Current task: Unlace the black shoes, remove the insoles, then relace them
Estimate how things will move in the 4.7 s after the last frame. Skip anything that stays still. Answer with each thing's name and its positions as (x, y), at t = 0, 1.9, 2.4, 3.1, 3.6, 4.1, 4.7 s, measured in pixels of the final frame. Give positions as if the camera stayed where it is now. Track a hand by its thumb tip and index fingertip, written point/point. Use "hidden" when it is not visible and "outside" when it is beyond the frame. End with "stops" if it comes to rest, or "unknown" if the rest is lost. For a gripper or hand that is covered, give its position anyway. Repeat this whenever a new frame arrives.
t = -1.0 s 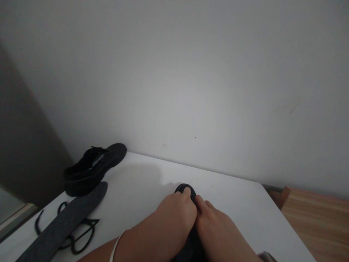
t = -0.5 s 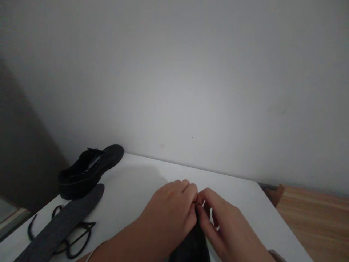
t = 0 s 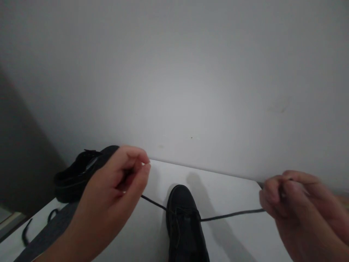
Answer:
black shoelace: (188, 217) (185, 211) (195, 222) (196, 208) (185, 209) (184, 213) (186, 215)
left hand: (149, 166)/(149, 167) (170, 232)/(167, 259) (198, 236)/(197, 253) (194, 207)/(199, 234) (147, 175)/(148, 172) (153, 192)/(151, 194) (162, 220)/(166, 230)
right hand: (288, 185)/(281, 183) (218, 241)/(226, 253) unknown

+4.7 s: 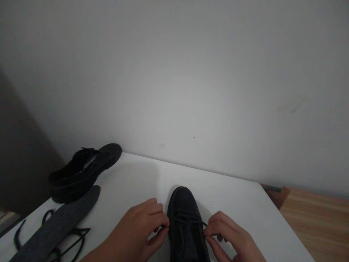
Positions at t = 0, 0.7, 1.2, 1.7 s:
left hand: (162, 226)/(167, 236) (163, 230)/(167, 239) (168, 228)/(173, 237) (161, 237)/(181, 227)

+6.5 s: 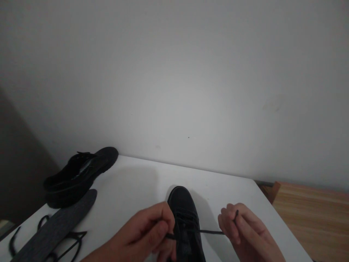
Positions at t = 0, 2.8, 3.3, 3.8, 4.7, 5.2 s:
black shoe: (187, 233) (191, 232) (189, 222) stops
black shoelace: (191, 230) (190, 227) (202, 242) (198, 234) (192, 223) (188, 233)
left hand: (168, 218)/(169, 238) (180, 235)/(183, 238) (181, 225)/(191, 236) (204, 226)/(200, 241) (186, 240)/(200, 243) unknown

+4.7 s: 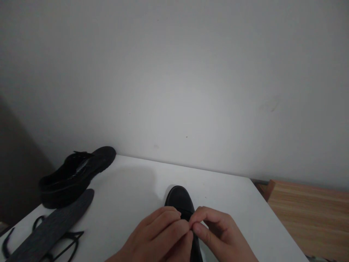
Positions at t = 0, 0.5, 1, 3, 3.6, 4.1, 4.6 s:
black shoelace: (189, 221) (185, 231) (202, 230) (191, 233) (186, 225) (186, 230) (182, 230)
right hand: (190, 224)/(187, 231) (215, 221)/(214, 228) (203, 239)/(204, 241) (204, 243)/(194, 239) (190, 228)/(185, 232) (192, 235)/(190, 236) (197, 230)/(194, 232)

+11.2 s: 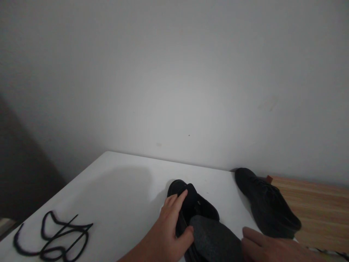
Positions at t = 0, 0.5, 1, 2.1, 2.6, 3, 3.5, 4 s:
black shoe: (195, 215) (195, 218) (193, 217) (194, 225) (196, 221) (197, 220) (196, 218) (194, 215)
left hand: (187, 228)/(189, 191) (184, 239)/(189, 192) (183, 243)/(191, 193) (182, 246)/(192, 196) (180, 245)/(192, 198) (189, 242)/(194, 195) (189, 241)/(195, 198) (186, 224)/(190, 198)

